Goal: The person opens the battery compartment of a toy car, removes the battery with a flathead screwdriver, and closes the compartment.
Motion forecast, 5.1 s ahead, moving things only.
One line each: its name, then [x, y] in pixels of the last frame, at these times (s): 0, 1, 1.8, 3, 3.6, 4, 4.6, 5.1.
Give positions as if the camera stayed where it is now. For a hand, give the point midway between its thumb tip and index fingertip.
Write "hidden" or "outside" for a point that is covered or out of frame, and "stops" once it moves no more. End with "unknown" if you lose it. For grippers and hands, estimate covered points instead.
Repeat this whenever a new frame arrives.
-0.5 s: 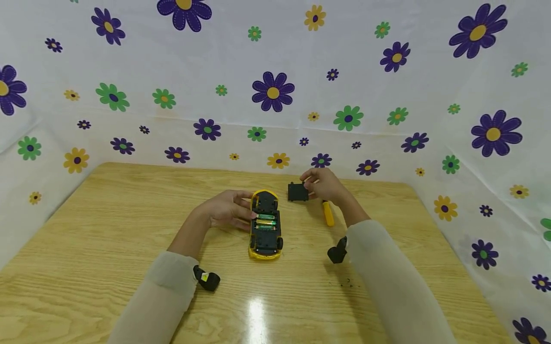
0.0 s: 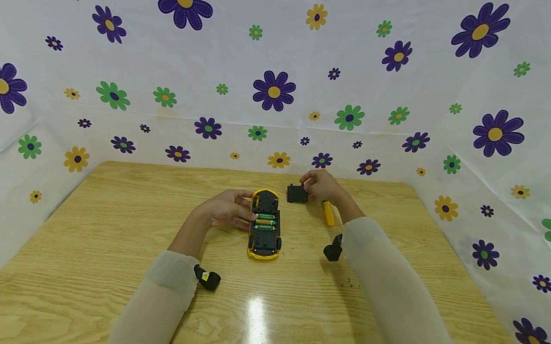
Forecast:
yellow-handled screwdriver: [328, 211] [328, 211] [328, 211] [329, 210] [327, 192] [324, 192] [310, 195] [301, 206]
right hand: [304, 185] [303, 191] [322, 192] [323, 202] [323, 193] [316, 192] [306, 198] [301, 208]

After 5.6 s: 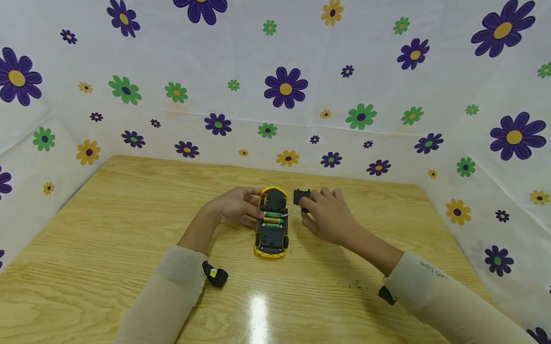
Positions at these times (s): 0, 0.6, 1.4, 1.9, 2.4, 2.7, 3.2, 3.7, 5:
yellow-handled screwdriver: [306, 210] [301, 210] [295, 210] [289, 212] [298, 210] [303, 210] [307, 210] [306, 210] [294, 213]

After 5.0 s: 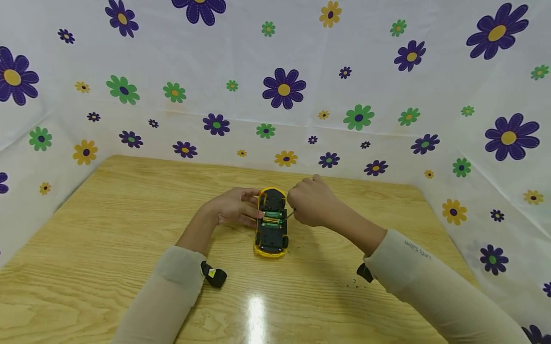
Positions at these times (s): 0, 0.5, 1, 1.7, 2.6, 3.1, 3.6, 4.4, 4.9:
yellow-handled screwdriver: [293, 213] [302, 212] [308, 214] [310, 214] [292, 214] [300, 212] [306, 214] [305, 216] [296, 218]

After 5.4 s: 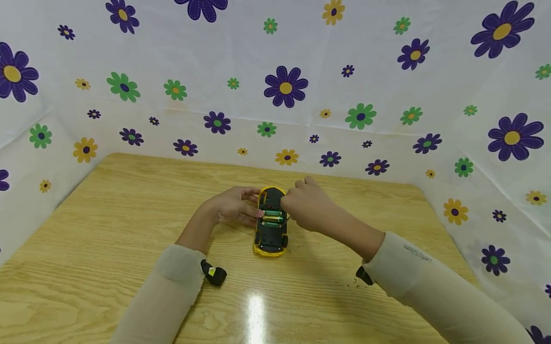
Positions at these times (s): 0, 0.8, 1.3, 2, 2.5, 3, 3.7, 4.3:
yellow-handled screwdriver: [289, 219] [302, 216] [309, 217] [303, 220] [309, 219] [321, 215] [334, 208] [344, 205]
right hand: [294, 214] [299, 220] [301, 221] [293, 224] [300, 222] [311, 217] [325, 208] [335, 205]

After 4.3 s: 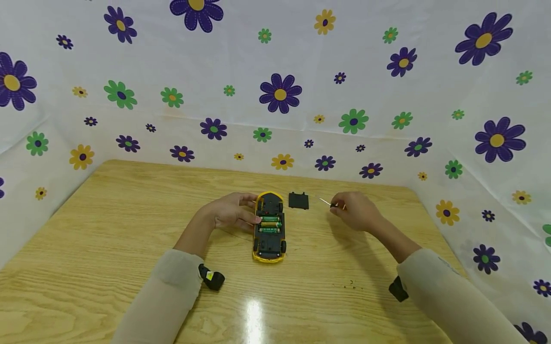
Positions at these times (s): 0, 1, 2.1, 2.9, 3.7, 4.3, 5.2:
yellow-handled screwdriver: [337, 206] [327, 215] [320, 216] [320, 227] stops
right hand: [330, 207] [322, 205] [317, 207] [311, 204] [287, 212] [279, 215] [277, 213]

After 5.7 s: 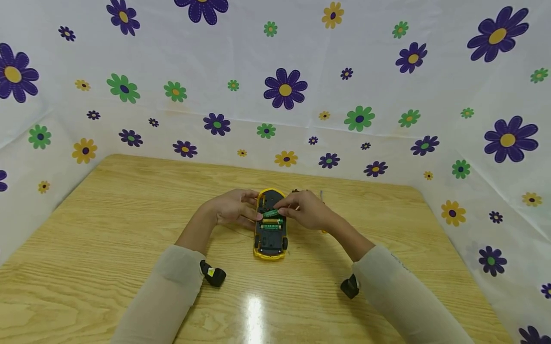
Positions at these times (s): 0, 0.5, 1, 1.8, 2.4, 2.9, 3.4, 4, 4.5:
green and gold AA battery: [270, 213] [270, 213] [271, 211] [292, 206] [300, 206] [300, 208] [301, 208] hidden hidden
right hand: [279, 209] [276, 212] [278, 209] [300, 203] [304, 206] [306, 208] [307, 207] [291, 209] [276, 217]

